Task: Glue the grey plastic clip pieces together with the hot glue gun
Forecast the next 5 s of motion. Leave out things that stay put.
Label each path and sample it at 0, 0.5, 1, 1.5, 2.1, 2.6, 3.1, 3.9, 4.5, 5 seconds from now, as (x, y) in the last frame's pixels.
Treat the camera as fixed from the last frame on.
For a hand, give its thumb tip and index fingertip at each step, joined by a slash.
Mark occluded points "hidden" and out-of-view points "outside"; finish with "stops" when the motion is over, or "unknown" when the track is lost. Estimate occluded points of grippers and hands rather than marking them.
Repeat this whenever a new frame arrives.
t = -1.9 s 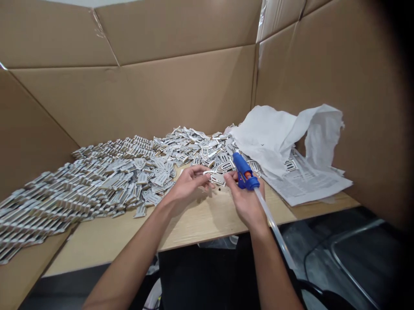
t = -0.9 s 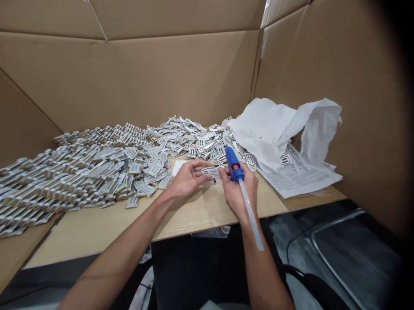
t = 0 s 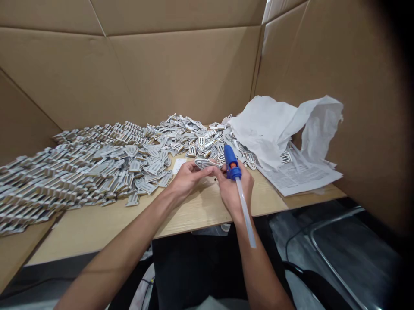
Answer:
blue hot glue gun: (232, 162) (224, 168) (222, 168) (220, 169) (221, 169) (217, 170) (241, 162) (225, 163) (240, 161) (244, 160)
grey plastic clip pieces: (206, 164) (197, 161) (196, 161) (195, 161) (195, 161) (194, 160) (198, 160) (200, 164) (203, 165) (203, 165)
left hand: (214, 168)/(213, 164) (210, 168)/(206, 165) (210, 167)/(205, 164) (209, 167)/(206, 164) (208, 168)/(204, 165) (207, 167)/(204, 164) (207, 165)/(204, 161) (208, 166)/(203, 171) (207, 167)/(203, 169) unknown
right hand: (214, 166)/(222, 170) (212, 171)/(213, 176) (211, 173)/(214, 178) (209, 173)/(214, 184) (208, 173)/(212, 184) (206, 175)/(207, 176) (224, 164)/(219, 172) (211, 173)/(219, 172) (220, 164)/(226, 167) (222, 163)/(228, 169)

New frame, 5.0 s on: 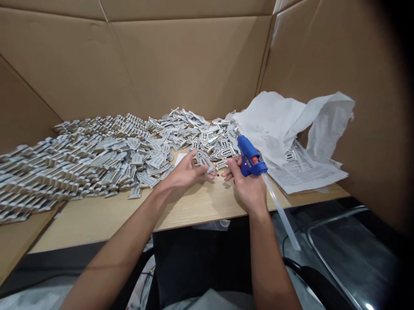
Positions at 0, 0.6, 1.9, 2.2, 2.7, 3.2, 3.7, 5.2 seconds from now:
blue hot glue gun: (250, 156) (251, 156) (229, 163) (228, 163) (228, 164) (228, 164) (227, 164) hidden
grey plastic clip pieces: (207, 159) (208, 159) (205, 163) (205, 163) (205, 162) (204, 163) (204, 163) (189, 154)
right hand: (227, 157)/(233, 165) (228, 161)/(236, 164) (219, 167)/(221, 175) (218, 167)/(220, 174) (216, 167)/(224, 180) (215, 168)/(225, 181) (214, 168)/(222, 176) unknown

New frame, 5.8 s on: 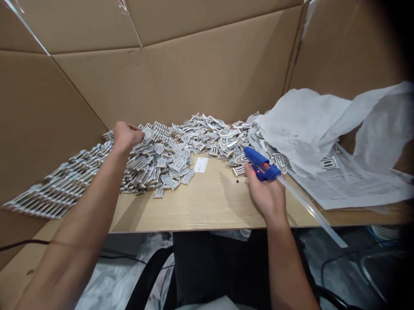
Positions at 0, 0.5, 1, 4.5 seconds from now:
right hand: (246, 164)/(248, 171) (243, 164)/(245, 170) (249, 162)/(249, 172) (246, 164)/(247, 163)

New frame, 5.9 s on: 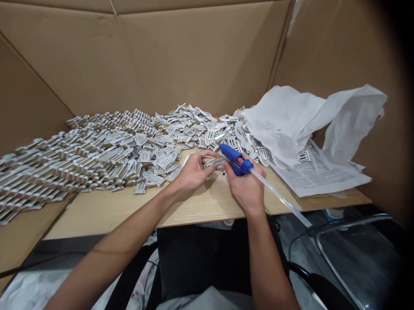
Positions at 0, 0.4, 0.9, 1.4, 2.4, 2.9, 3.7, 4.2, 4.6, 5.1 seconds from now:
blue hot glue gun: (236, 159) (237, 159) (234, 165) (229, 166) (229, 167) (229, 167) (228, 167) (222, 167) (236, 161) (234, 163)
grey plastic clip pieces: (215, 162) (215, 162) (203, 155) (203, 157) (204, 158) (204, 158) (203, 157) (201, 155) (202, 154) (203, 159)
left hand: (225, 165)/(222, 159) (226, 164)/(219, 158) (214, 156)/(206, 162) (214, 167)/(211, 161) (213, 168)/(212, 161) (213, 168)/(212, 159) (213, 167)/(211, 160) (212, 163)/(211, 158) (212, 159)/(208, 154) (206, 153)/(203, 148)
right hand: (225, 163)/(231, 165) (226, 161)/(232, 161) (222, 169)/(228, 177) (217, 171)/(224, 180) (217, 171)/(223, 181) (217, 171)/(225, 181) (217, 171)/(224, 179) (212, 171)/(220, 179) (221, 164)/(223, 171) (221, 167)/(226, 173)

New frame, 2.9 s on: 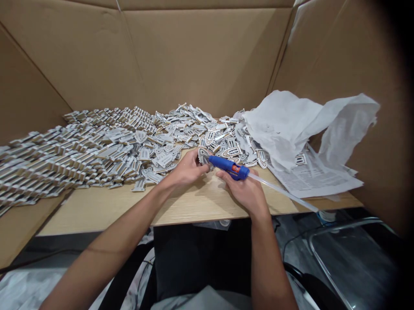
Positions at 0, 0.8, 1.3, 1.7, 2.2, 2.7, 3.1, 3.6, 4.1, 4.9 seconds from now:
blue hot glue gun: (229, 167) (228, 167) (222, 167) (237, 162) (235, 163) (228, 165) (228, 166) (227, 165) (228, 165) (223, 164)
left hand: (213, 168)/(213, 159) (213, 166)/(212, 160) (213, 163)/(211, 158) (213, 159)/(209, 154) (207, 153)/(204, 147) stops
right hand: (217, 171)/(225, 181) (217, 170)/(224, 179) (213, 171)/(220, 179) (222, 164)/(223, 171) (222, 167)/(226, 173) (216, 168)/(223, 174) (214, 169)/(226, 177) (214, 168)/(225, 177) (215, 168)/(226, 178) (213, 166)/(220, 173)

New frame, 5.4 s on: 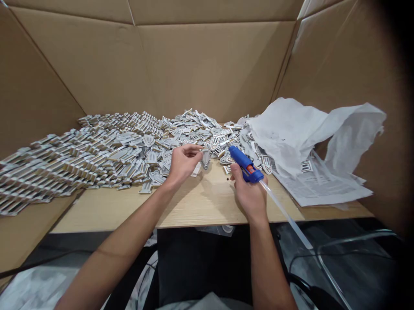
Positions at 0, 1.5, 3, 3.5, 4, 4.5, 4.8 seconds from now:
blue hot glue gun: (245, 164) (242, 164) (200, 174) (202, 177) (203, 178) (240, 189) (337, 193)
right hand: (232, 164)/(234, 176) (231, 163)/(232, 175) (210, 184)/(204, 169) (239, 167)/(230, 162) (216, 196)/(210, 175) (276, 206)/(259, 191) (304, 196)/(308, 195)

